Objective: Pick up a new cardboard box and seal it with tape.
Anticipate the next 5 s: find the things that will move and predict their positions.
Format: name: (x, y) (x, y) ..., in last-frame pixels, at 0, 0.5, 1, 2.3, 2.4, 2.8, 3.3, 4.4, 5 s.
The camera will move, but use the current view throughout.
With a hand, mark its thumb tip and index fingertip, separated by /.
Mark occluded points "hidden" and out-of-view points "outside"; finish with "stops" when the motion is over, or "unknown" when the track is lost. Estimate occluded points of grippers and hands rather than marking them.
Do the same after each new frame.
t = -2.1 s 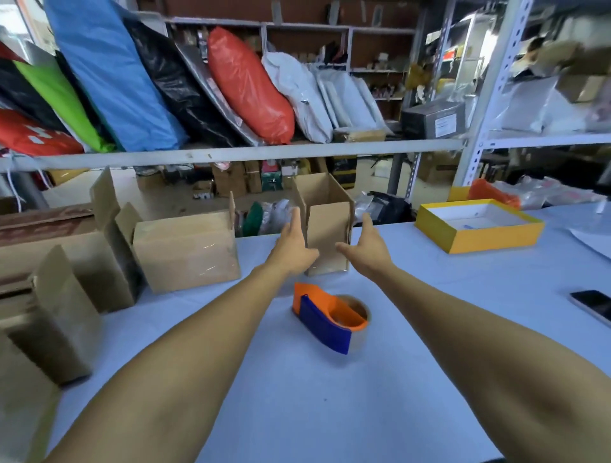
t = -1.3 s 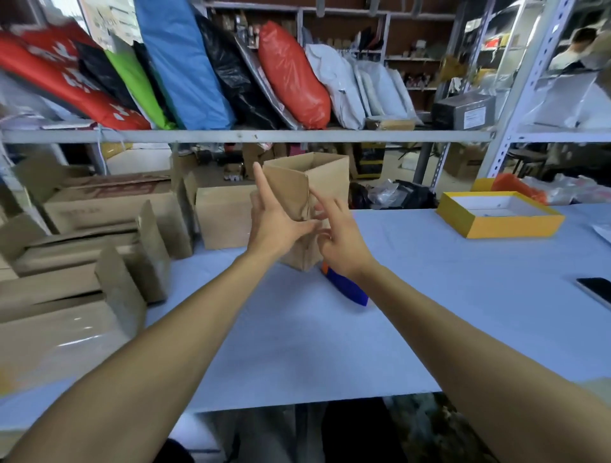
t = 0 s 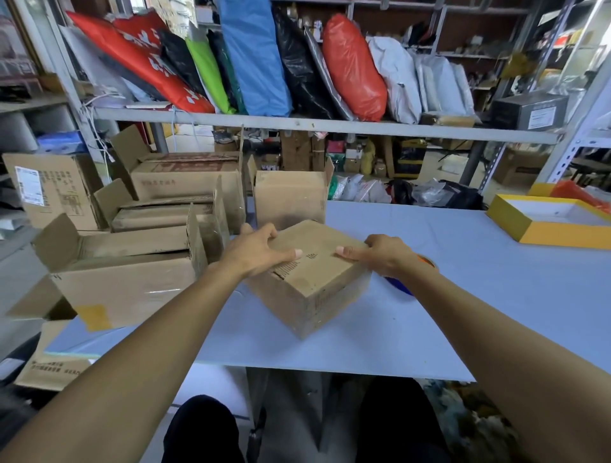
small brown cardboard box: (307, 277) (305, 277) (313, 276) (317, 292) (316, 292) (318, 292) (327, 291) stops
orange and blue tape dispenser: (405, 280) (405, 280) (405, 280) (386, 252) (389, 247) (399, 247) (389, 254) (425, 241) (418, 239)
left hand: (301, 252)/(278, 238) (314, 262)/(307, 251) (315, 248)/(298, 226) (340, 296)/(337, 237) (336, 289)/(339, 235) (358, 276)/(351, 247) (357, 235)/(361, 245) (375, 235)/(382, 242) (382, 248)/(389, 247)
right hand: (338, 247)/(365, 256) (328, 249)/(338, 230) (358, 265)/(351, 249) (397, 253)/(388, 230) (392, 251)/(395, 228) (395, 255)/(399, 235) (388, 269)/(385, 238) (428, 254)/(419, 224) (412, 250)/(408, 219)

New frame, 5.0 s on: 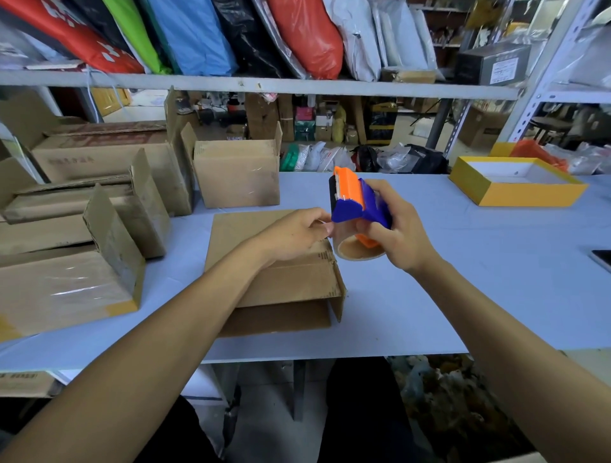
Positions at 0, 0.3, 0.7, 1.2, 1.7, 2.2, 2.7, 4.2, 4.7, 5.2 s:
orange and blue tape dispenser: (360, 212) (361, 211) (362, 208) (361, 230) (341, 224) (367, 217) (357, 233) (360, 238) (384, 242) (370, 246)
left hand: (329, 223)/(339, 221) (328, 225)/(338, 224) (327, 234)/(335, 223) (317, 222)/(325, 216) (298, 224)/(301, 217) (269, 216)/(266, 212) (270, 236)/(262, 235) (331, 250)/(322, 226) (329, 248)/(327, 224) (327, 248)/(320, 249)
right hand: (357, 224)/(353, 188) (358, 222)/(355, 186) (358, 220)/(356, 183) (355, 245)/(356, 206) (338, 234)/(338, 195) (360, 216)/(353, 191) (352, 233)/(342, 212) (352, 237)/(347, 221) (380, 243)/(369, 221) (360, 244)/(359, 232)

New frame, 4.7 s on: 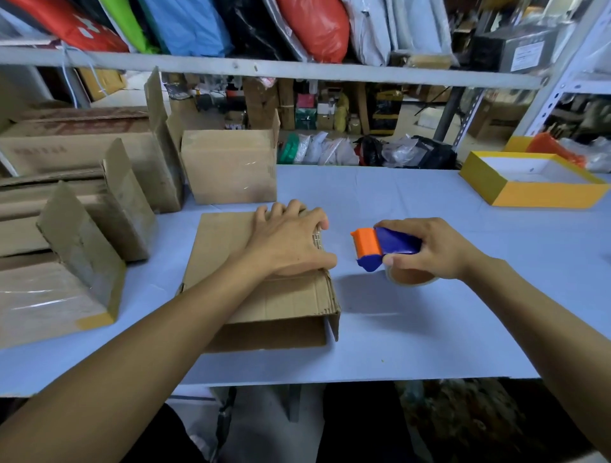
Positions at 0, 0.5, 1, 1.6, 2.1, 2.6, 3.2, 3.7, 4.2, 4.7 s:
small brown cardboard box: (260, 282) (256, 281) (251, 280) (253, 280) (254, 295) (275, 299) (268, 303) stops
orange and blue tape dispenser: (392, 251) (377, 256) (386, 247) (386, 246) (373, 233) (378, 241) (380, 244) (380, 261) (388, 282) (382, 287)
left hand: (331, 258)/(328, 229) (327, 257)/(319, 257) (322, 260)/(317, 263) (327, 247)/(336, 222) (293, 219)/(318, 213) (316, 235)/(305, 224) (322, 229)/(332, 224) (299, 247)/(299, 250) (260, 271)/(249, 271) (324, 266)/(330, 273)
right hand: (388, 254)/(376, 226) (366, 254)/(363, 237) (379, 246)/(377, 227) (380, 244)/(376, 225) (367, 231)/(361, 207) (372, 238)/(367, 211) (373, 243)/(369, 210) (374, 264)/(366, 229) (379, 285)/(365, 254) (376, 285)/(366, 260)

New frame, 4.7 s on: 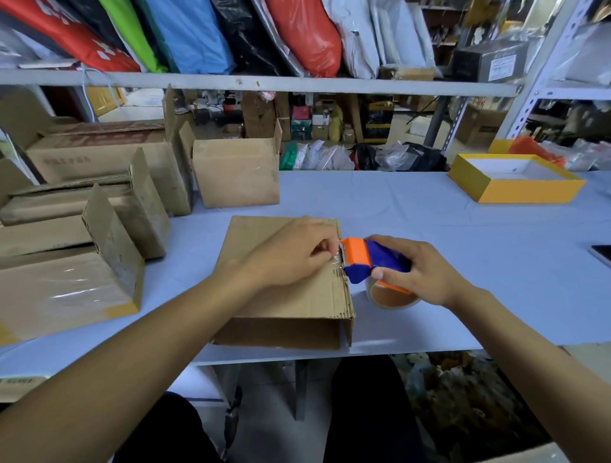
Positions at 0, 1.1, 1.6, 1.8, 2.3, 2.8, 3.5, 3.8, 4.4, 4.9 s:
orange and blue tape dispenser: (378, 267) (382, 273) (409, 266) (417, 264) (397, 256) (368, 253) (390, 271) (387, 276) (384, 272) (398, 273)
left hand: (327, 252)/(333, 257) (349, 278)/(341, 267) (347, 276)/(341, 274) (346, 276)/(345, 276) (313, 231)/(325, 234) (318, 244)/(322, 252) (279, 258)/(275, 267) (284, 265)/(268, 269) (344, 272)/(337, 269) (337, 266)/(346, 260)
right hand: (373, 265)/(363, 245) (372, 277)/(365, 247) (400, 261)/(395, 250) (408, 260)/(404, 247) (394, 259)/(386, 236) (364, 258)/(360, 229) (386, 273)/(375, 252) (381, 277)/(370, 256) (376, 272)/(368, 256) (395, 277)/(382, 251)

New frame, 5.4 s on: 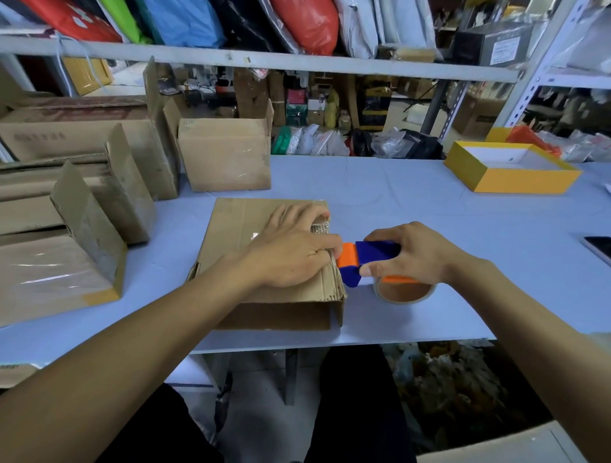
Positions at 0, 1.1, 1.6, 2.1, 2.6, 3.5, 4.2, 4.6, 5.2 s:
small brown cardboard box: (268, 265) (265, 264) (264, 264) (257, 260) (247, 244) (277, 233) stops
orange and blue tape dispenser: (380, 267) (357, 233) (384, 235) stops
left hand: (322, 250)/(337, 256) (337, 256)/(320, 224) (310, 232)/(317, 218) (277, 233)/(242, 197) (297, 246)/(274, 203) (271, 249)/(279, 213) (300, 245)/(278, 222) (296, 273)/(278, 224) (288, 240)/(281, 218)
right hand: (364, 264)/(363, 250) (367, 246)/(364, 224) (333, 227)/(325, 212) (311, 234)/(316, 207) (315, 222)/(294, 211) (291, 252)/(311, 228) (300, 256)/(312, 231) (304, 265)/(313, 229) (287, 251)/(312, 233)

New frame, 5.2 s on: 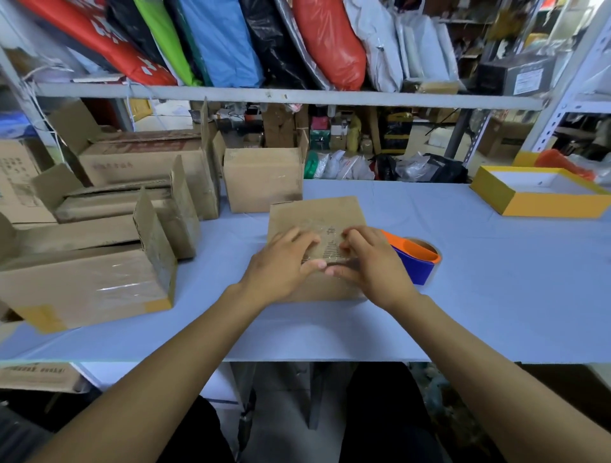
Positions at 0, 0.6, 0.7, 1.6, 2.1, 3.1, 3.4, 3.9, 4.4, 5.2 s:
small brown cardboard box: (318, 249) (314, 253) (314, 253) (304, 235) (302, 243) (286, 273) (286, 272) (304, 282) (297, 283) (296, 284)
orange and blue tape dispenser: (413, 257) (413, 257) (413, 257) (413, 257) (413, 257) (413, 257) (413, 257) (386, 252) (397, 235) (390, 242)
left hand: (324, 258)/(317, 238) (304, 279)/(306, 240) (303, 273)/(303, 241) (283, 209)/(234, 166) (269, 213)/(248, 196) (306, 268)/(307, 238) (317, 262)/(311, 230) (330, 257)/(325, 223) (333, 229)/(331, 232) (336, 231)/(340, 237)
right hand: (324, 268)/(346, 252) (325, 264)/(345, 250) (326, 263)/(336, 246) (349, 229)/(350, 204) (332, 253)/(345, 224) (339, 257)/(341, 236) (344, 242)/(350, 234) (394, 248)/(398, 233) (392, 248)/(402, 205) (385, 254)/(381, 209)

